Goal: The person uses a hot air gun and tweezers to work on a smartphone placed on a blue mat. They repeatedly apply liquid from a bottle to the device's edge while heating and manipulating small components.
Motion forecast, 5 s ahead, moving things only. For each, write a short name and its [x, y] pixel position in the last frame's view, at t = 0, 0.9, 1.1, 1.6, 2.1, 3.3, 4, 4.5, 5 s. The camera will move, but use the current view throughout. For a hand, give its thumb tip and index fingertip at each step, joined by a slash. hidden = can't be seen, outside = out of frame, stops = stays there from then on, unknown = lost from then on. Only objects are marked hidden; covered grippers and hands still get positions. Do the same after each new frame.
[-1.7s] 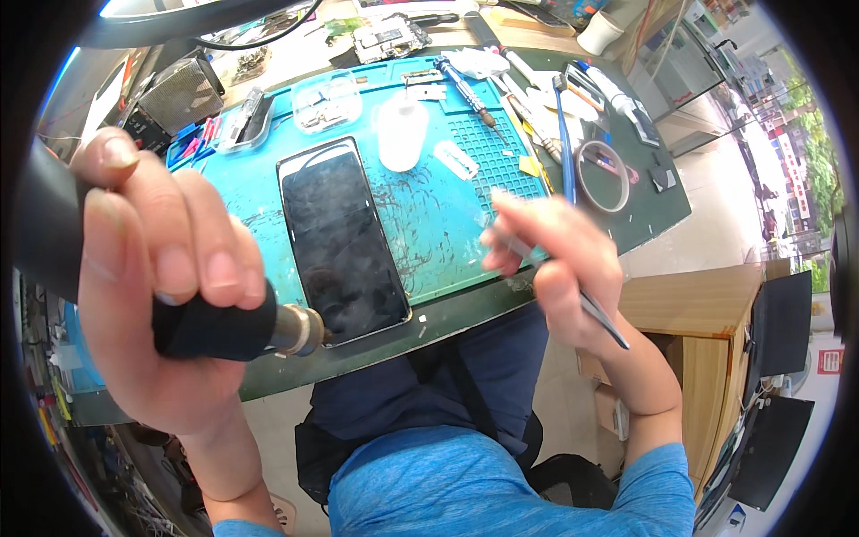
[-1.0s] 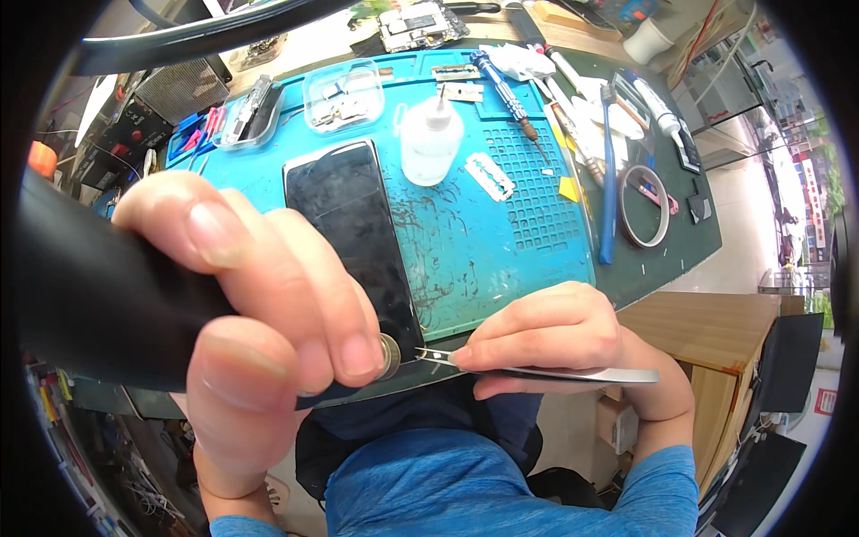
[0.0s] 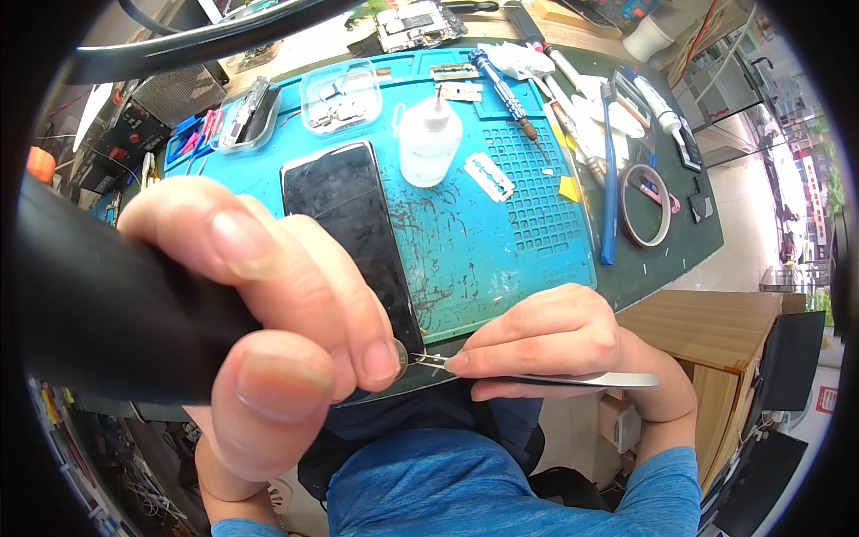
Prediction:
black hot air gun: [174, 323] [174, 318] [168, 314] [166, 309] [204, 491] [273, 415] [177, 407] [161, 391] [141, 254]
metal tweezers: [537, 377] [537, 381] [538, 382] [538, 383] [548, 448] [443, 383] [414, 353] [407, 338] [453, 354]
right hand: [477, 387]/[455, 365] [477, 400]/[457, 370] [476, 407]/[458, 375] [476, 400]/[457, 371] [491, 467]/[480, 448] [450, 359]/[449, 349] [442, 348]/[442, 344] [447, 349]/[446, 340] [449, 362]/[460, 348]

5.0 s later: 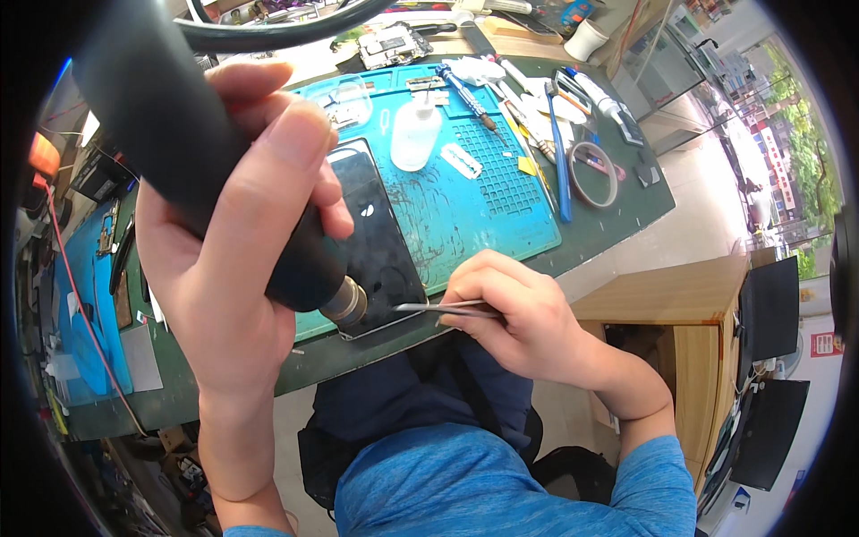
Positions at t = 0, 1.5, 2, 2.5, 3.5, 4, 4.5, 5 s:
black hot air gun: [215, 181] [270, 187] [289, 181] [286, 186] [296, 173] [139, 264] [74, 305] [119, 237]
metal tweezers: [450, 309] [523, 330] [519, 339] [517, 340] [517, 341] [437, 299] [405, 288] [522, 190]
black smartphone: [365, 239] [365, 239] [365, 239] [365, 239] [365, 239] [352, 234] [335, 236] [356, 231]
left hand: [272, 129]/[279, 67] [296, 185]/[296, 104] [307, 182]/[307, 96] [290, 190]/[297, 101] [301, 178]/[308, 94] [97, 201]/[138, 105] [59, 252]/[92, 135] [95, 161]/[144, 72]
right hand: [446, 317]/[455, 301] [471, 340]/[468, 311] [472, 335]/[465, 320] [470, 336]/[461, 317] [472, 336]/[468, 313] [374, 346]/[406, 249] [371, 330]/[376, 234] [442, 179]/[474, 120]

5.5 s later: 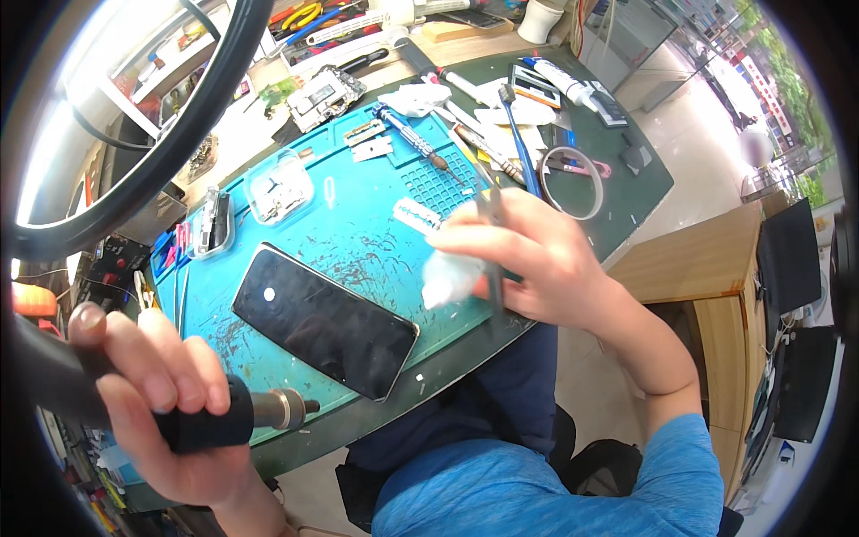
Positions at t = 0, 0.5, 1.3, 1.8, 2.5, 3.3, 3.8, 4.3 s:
black hot air gun: [154, 409] [156, 405] [154, 404] [165, 401] [218, 343] [222, 321] stops
metal tweezers: [494, 255] [496, 267] [428, 249] [540, 262] [512, 364] [508, 369] stops
translucent plastic squeeze bottle: [452, 273] [459, 279] [368, 196] [353, 203] stops
left hand: [102, 381]/[97, 311] [100, 394]/[97, 325] [99, 387]/[97, 306] [114, 391]/[107, 313] [167, 348]/[159, 267] [188, 327]/[182, 257] [205, 325]/[194, 250] [206, 323]/[194, 248]
right hand: [457, 280]/[435, 238] [475, 278]/[444, 276] [374, 241]/[367, 159] [496, 269]/[464, 182] [467, 367]/[452, 338] [463, 366]/[449, 343] stops

